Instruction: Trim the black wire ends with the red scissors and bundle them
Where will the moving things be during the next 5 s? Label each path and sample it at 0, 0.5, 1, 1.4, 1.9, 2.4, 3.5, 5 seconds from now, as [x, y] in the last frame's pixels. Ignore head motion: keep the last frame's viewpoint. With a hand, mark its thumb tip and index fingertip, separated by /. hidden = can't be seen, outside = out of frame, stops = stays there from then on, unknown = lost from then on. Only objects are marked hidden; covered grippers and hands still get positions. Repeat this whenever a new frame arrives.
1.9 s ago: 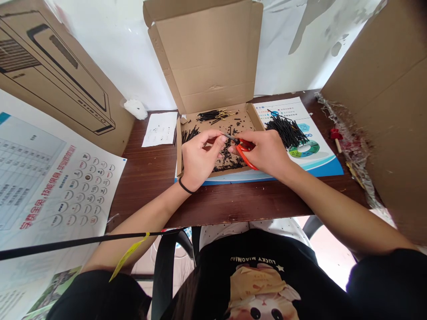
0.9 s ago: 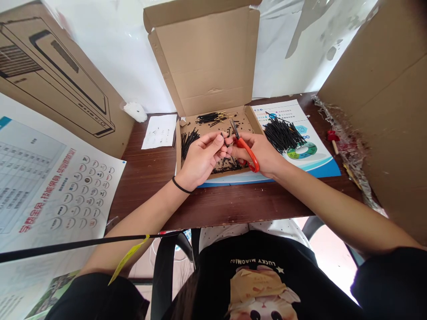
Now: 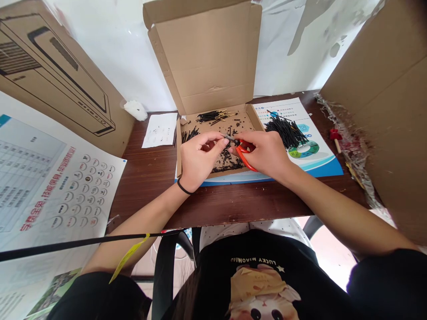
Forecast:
right hand: [229, 148]/[233, 145] [230, 141]/[246, 150] [228, 148]/[237, 147] [228, 144]/[245, 152] [227, 148]/[235, 146] [228, 146]/[243, 153] [230, 150]/[230, 141] [230, 145]/[235, 144]

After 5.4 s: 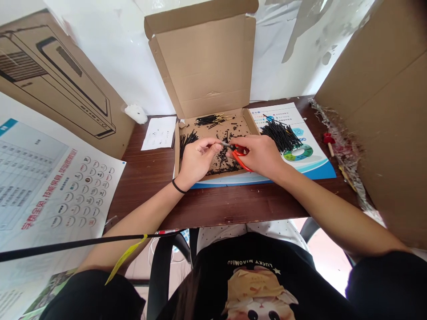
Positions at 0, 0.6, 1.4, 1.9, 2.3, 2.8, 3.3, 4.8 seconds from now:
right hand: [225, 152]/[229, 148] [226, 152]/[230, 146] [226, 150]/[235, 151] [221, 159]/[221, 143] [220, 161]/[219, 145] [219, 162]/[220, 147] [218, 162]/[217, 148] [224, 154]/[227, 145]

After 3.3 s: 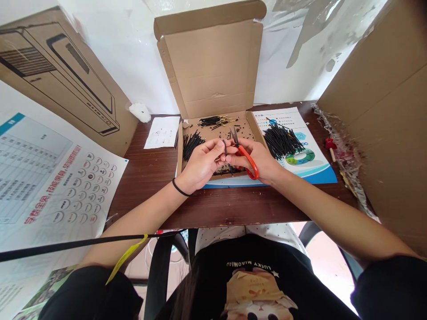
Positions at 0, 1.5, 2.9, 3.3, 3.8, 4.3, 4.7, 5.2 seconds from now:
red scissors: [243, 150] [241, 154] [247, 149] [247, 148] [247, 148] [246, 150] [246, 149] [270, 141]
short black wire: [224, 148] [220, 147] [226, 147] [226, 146] [210, 139] [205, 139] [211, 144] hidden
left hand: [228, 142]/[228, 148] [229, 145]/[230, 148] [229, 143]/[228, 147] [230, 143]/[227, 149] [216, 132]/[218, 151] [207, 127]/[212, 148] [217, 144]/[217, 147] [203, 153]/[202, 154]
right hand: [222, 163]/[221, 149] [228, 156]/[230, 147] [226, 159]/[228, 144] [224, 157]/[227, 147] [225, 160]/[230, 148] [226, 162]/[233, 150] [228, 157]/[234, 148] [271, 138]/[268, 138]

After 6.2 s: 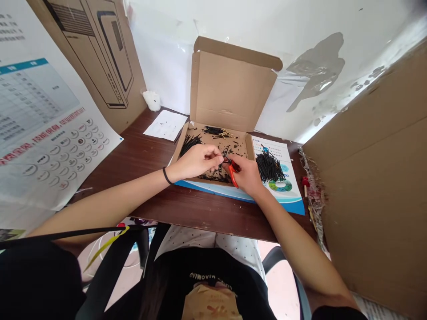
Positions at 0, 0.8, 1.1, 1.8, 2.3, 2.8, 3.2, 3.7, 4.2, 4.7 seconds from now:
short black wire: [221, 157] [215, 150] [217, 148] [214, 153] [211, 156] [212, 156] [211, 157] [213, 156] [213, 157] [217, 152]
left hand: [222, 161]/[219, 164] [223, 154]/[223, 156] [220, 147]/[223, 151] [222, 152]/[222, 156] [224, 156]/[222, 159] [224, 157]/[223, 159] [225, 156]/[223, 161] [225, 155]/[223, 160] [225, 157]/[223, 162] [224, 150]/[223, 153]
right hand: [224, 165]/[223, 163] [222, 169]/[226, 164] [220, 171]/[224, 169] [220, 164]/[224, 163] [219, 164]/[224, 166] [219, 163]/[226, 170] [220, 161]/[234, 175] [220, 164]/[228, 169] [220, 163]/[230, 172] [223, 159]/[237, 172]

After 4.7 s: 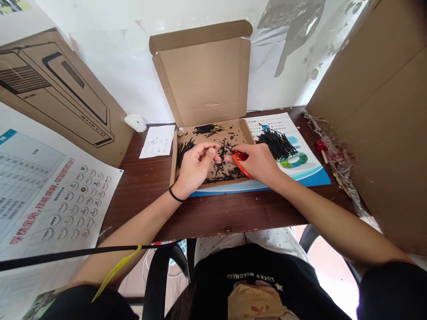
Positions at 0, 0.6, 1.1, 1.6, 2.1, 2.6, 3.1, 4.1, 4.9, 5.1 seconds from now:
red scissors: [237, 160] [235, 160] [234, 161] [237, 160] [234, 162] [239, 158] [247, 147] [235, 162] [238, 158] [239, 154]
short black wire: [213, 152] [214, 152] [214, 154] [215, 154] [214, 154] [223, 156] [216, 156] [215, 154] [216, 154] [218, 157]
left hand: [218, 148]/[219, 150] [222, 151]/[221, 157] [223, 151]/[222, 157] [223, 152]/[222, 156] [222, 150]/[221, 155] [229, 158]/[226, 168] [225, 154]/[223, 160] [223, 153]/[222, 155] [225, 153]/[222, 156] [222, 150]/[220, 152]
right hand: [221, 157]/[241, 164] [221, 159]/[230, 160] [221, 161]/[232, 161] [222, 156]/[237, 164] [222, 163]/[230, 160] [223, 161]/[225, 149] [229, 151]/[236, 146] [221, 163]/[227, 159] [222, 157]/[238, 163] [220, 166]/[223, 154]

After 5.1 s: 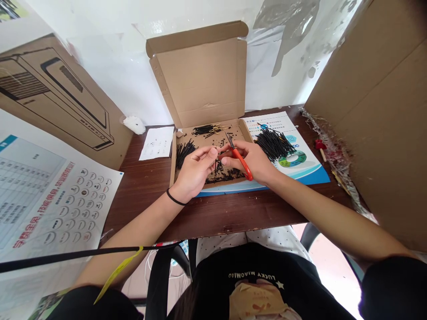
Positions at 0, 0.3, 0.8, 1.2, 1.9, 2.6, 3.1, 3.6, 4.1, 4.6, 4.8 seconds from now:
red scissors: [237, 154] [235, 155] [236, 158] [237, 153] [236, 155] [236, 155] [235, 161] stops
short black wire: [217, 157] [218, 158] [205, 147] [205, 150] [207, 151] [215, 154] stops
left hand: [220, 150]/[219, 152] [222, 152]/[221, 155] [207, 139]/[209, 158] [216, 149]/[214, 150] [216, 149]/[219, 150] [222, 155]/[222, 153] stops
right hand: [218, 166]/[221, 154] [216, 166]/[221, 156] [218, 168]/[224, 164] [220, 163]/[224, 157] [217, 168]/[223, 156] [218, 164]/[223, 158] [221, 163]/[227, 160] [219, 164]/[225, 160] [220, 161]/[229, 161] [220, 158]/[234, 162] [220, 162]/[228, 159]

